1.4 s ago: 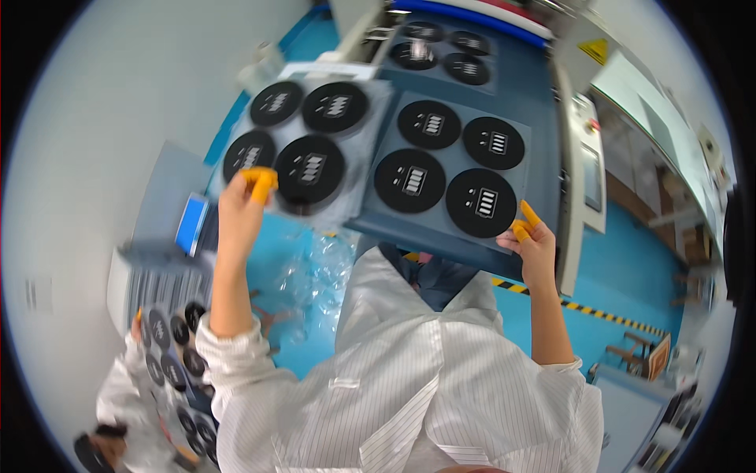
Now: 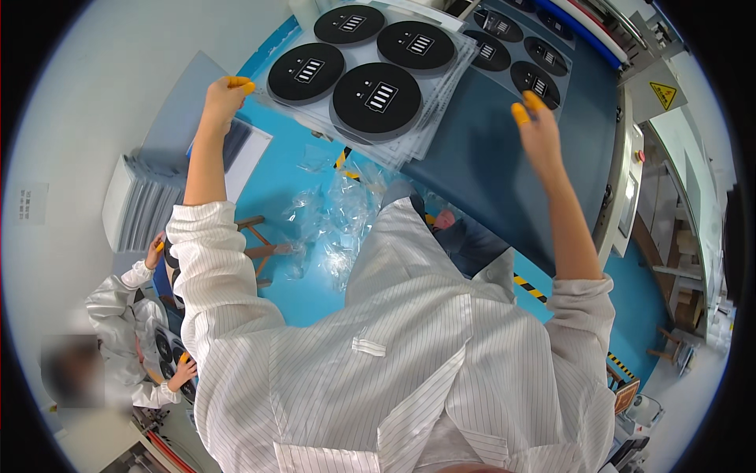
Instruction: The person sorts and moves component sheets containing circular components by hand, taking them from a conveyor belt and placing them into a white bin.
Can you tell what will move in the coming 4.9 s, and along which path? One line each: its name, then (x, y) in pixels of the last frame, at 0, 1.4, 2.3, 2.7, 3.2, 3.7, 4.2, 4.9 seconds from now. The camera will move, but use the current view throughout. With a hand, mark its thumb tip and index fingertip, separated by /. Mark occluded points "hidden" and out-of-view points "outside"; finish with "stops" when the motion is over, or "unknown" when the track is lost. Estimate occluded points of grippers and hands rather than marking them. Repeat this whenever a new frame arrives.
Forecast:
clear sheet with four black discs: (360, 63) (354, 51) (548, 132) (497, 93) (502, 69) (514, 46) stops
clear sheet with four black discs: hidden hidden outside (304, 11) (355, 19) (483, 101) (561, 150) (528, 166)
clear sheet with four black discs: hidden hidden (355, 74) (355, 74) (355, 74) (355, 74) (372, 67) (355, 74)
left hand: (243, 87)/(247, 83) (225, 84)/(240, 73) (188, 102)/(191, 89) (196, 95)/(198, 84) (228, 106)/(236, 92) (343, 122)/(349, 107) (254, 104)/(246, 108) (248, 106)/(251, 105)
right hand: (520, 112)/(527, 100) (429, 140)/(421, 131) (589, 246)/(600, 220) (549, 179)/(551, 160) (549, 126)/(545, 129) (596, 181)/(577, 159) (623, 247)/(620, 226) (586, 239)/(584, 218)

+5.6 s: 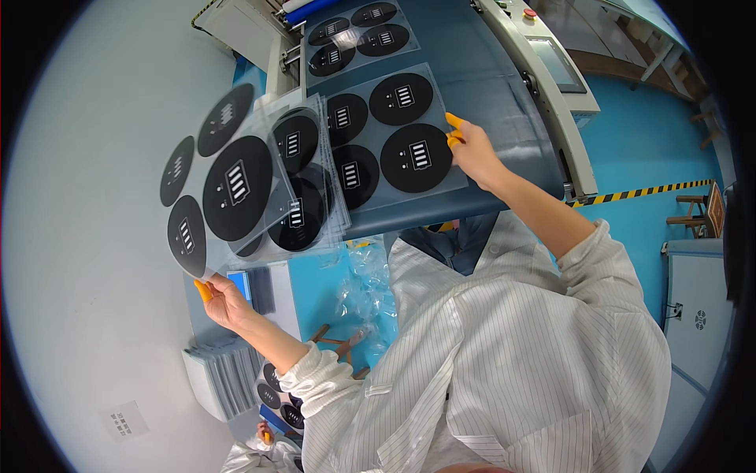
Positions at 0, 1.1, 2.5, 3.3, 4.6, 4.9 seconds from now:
clear sheet with four black discs: (377, 136) hidden (356, 46) (356, 46) hidden hidden
clear sheet with four black discs: (209, 175) (364, 91) (418, 148) (378, 140) (358, 50) (358, 50)
clear sheet with four black discs: (274, 183) (274, 183) (208, 190) (202, 189) (434, 67) (452, 89)
clear sheet with four black discs: hidden hidden (274, 177) (274, 177) (278, 172) (286, 165)
left hand: (195, 282)/(190, 271) (257, 247)/(262, 226) (199, 294)/(196, 284) (192, 300)/(188, 289) (230, 267)/(227, 263) (237, 263)/(234, 262)
right hand: (453, 143)/(447, 122) (474, 95)/(451, 84) (508, 153)/(495, 135) (452, 128)/(452, 120) (542, 86)/(516, 72) (552, 98)/(531, 90)

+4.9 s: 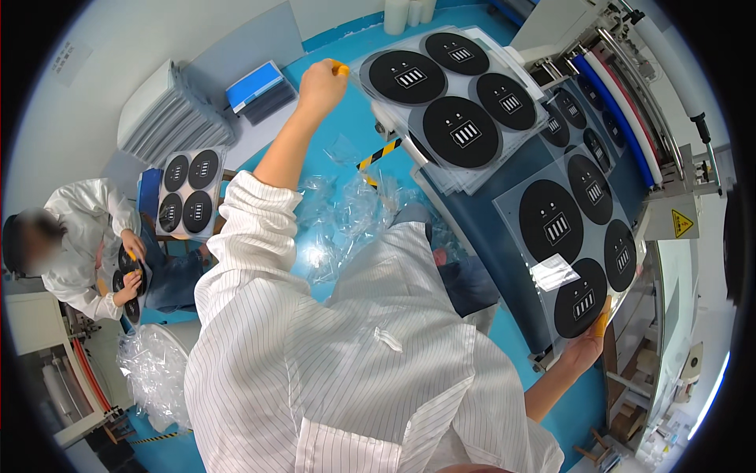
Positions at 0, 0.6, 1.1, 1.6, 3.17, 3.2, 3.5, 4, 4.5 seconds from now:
clear sheet with four black discs: (582, 238) (557, 247) (533, 226) (523, 190) (579, 131) stops
clear sheet with four black discs: (458, 91) (456, 88) (435, 33) (433, 2) (589, 222) (589, 224) (582, 226) (569, 236) (541, 239)
left hand: (341, 74)/(337, 70) (345, 51)/(350, 50) (336, 23)/(352, 16) (306, 36)/(316, 24) (341, 77)/(342, 70) (336, 75)/(336, 70) (345, 71)/(340, 69) (356, 69)/(338, 71) (351, 38)/(364, 42)
right hand: (603, 323)/(604, 305) (588, 321)/(587, 305) (564, 295)/(571, 280) (551, 251)/(555, 241) (604, 313)/(607, 294) (602, 316)/(605, 298) (598, 314)/(600, 297) (589, 318)/(596, 298) (573, 315)/(576, 300)

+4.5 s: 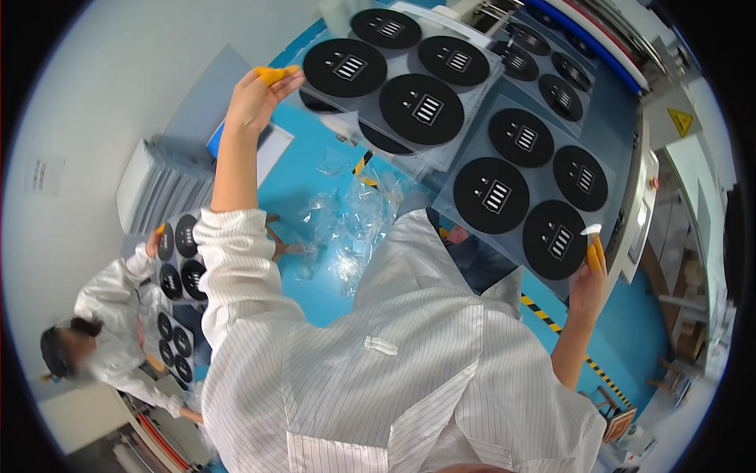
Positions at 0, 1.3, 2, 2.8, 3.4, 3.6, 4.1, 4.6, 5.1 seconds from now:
clear sheet with four black discs: (537, 187) hidden hidden hidden (555, 67) (555, 67) (555, 67) (555, 67) hidden
clear sheet with four black discs: (399, 66) (464, 63) (563, 114) (561, 133) (564, 197) (546, 190) (510, 145) (512, 112) (547, 73)
clear sheet with four black discs: hidden hidden (390, 83) (390, 83) (392, 74) (387, 75) (365, 18) (374, 25) (474, 91)
left hand: (275, 71)/(289, 68) (307, 89)/(312, 62) (379, 116)/(393, 93) (393, 82)/(394, 67) (289, 92)/(284, 90) (277, 83)/(277, 83) (245, 69)/(254, 57) (246, 111)/(256, 93) (313, 117)/(324, 99)
right hand: (594, 255)/(594, 238) (587, 163)/(576, 152) (623, 226)/(629, 203) (619, 239)/(625, 216) (612, 272)/(617, 254) (599, 262)/(604, 243) (562, 217)/(572, 193) (568, 158)/(573, 156) (582, 179)/(567, 160)

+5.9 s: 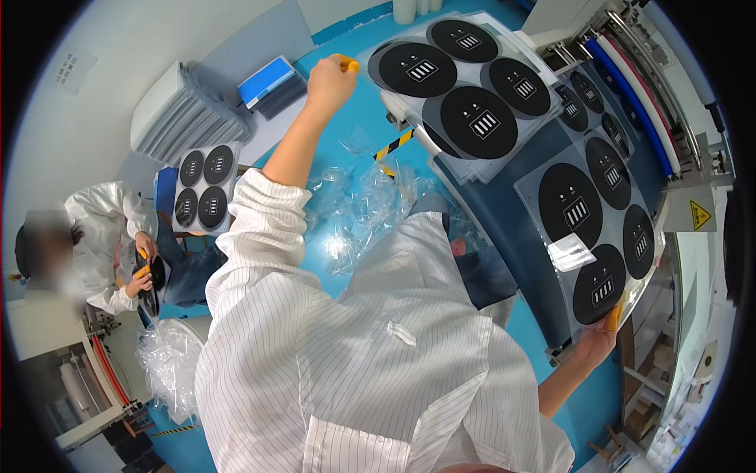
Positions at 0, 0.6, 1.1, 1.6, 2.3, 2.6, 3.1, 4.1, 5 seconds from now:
clear sheet with four black discs: (602, 226) (572, 231) (551, 214) (535, 165) (562, 141) (592, 127) stops
clear sheet with four black discs: (468, 78) (461, 77) (454, 48) outside (496, 54) (529, 120) (601, 220) (531, 212) (519, 162)
clear sheet with four black discs: hidden hidden hidden (464, 80) (464, 80) (464, 80) (464, 80) (476, 19) (500, 36)
left hand: (352, 68)/(346, 64) (347, 47)/(342, 47) (348, 27)/(366, 22) (331, 12)/outside (386, 52)/(408, 36) (434, 88)/(447, 72) (373, 71)/(371, 59) (341, 19)/(355, 10) (329, 42)/(348, 33)
right hand: (613, 319)/(615, 304) (599, 315)/(603, 297) (578, 300)/(586, 284) (568, 242)/(577, 227) (605, 203)/(604, 205) (614, 244)/(608, 225) (626, 309)/(630, 286) (585, 297)/(592, 280) (579, 255)/(582, 249)

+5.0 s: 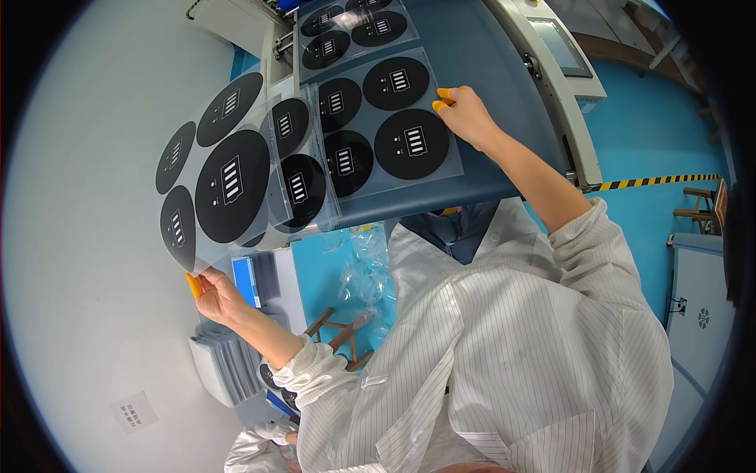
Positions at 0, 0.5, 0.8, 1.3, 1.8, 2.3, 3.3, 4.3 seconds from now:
clear sheet with four black discs: (372, 121) (380, 96) (353, 41) (353, 41) (353, 41) (353, 41) (353, 41) hidden
clear sheet with four black discs: (203, 164) (253, 186) (320, 151) (457, 68) (475, 114) (414, 153) (381, 144) hidden
clear sheet with four black discs: (269, 163) (269, 163) (269, 163) (292, 153) (288, 156) (218, 177) (243, 158) (435, 49)
left hand: (187, 276)/(184, 265) (224, 304)/(215, 285) (241, 297)/(237, 271) (245, 280)/(240, 280) (219, 274)/(223, 264) (202, 292)/(197, 279) (218, 300)/(212, 287) (249, 268)/(244, 254)
right hand: (442, 106)/(443, 96) (436, 126)/(428, 111) (450, 155)/(430, 132) (559, 127)/(540, 113) (563, 149)/(548, 131) (503, 167)/(494, 141) (454, 136)/(451, 121) (518, 101)/(493, 87)

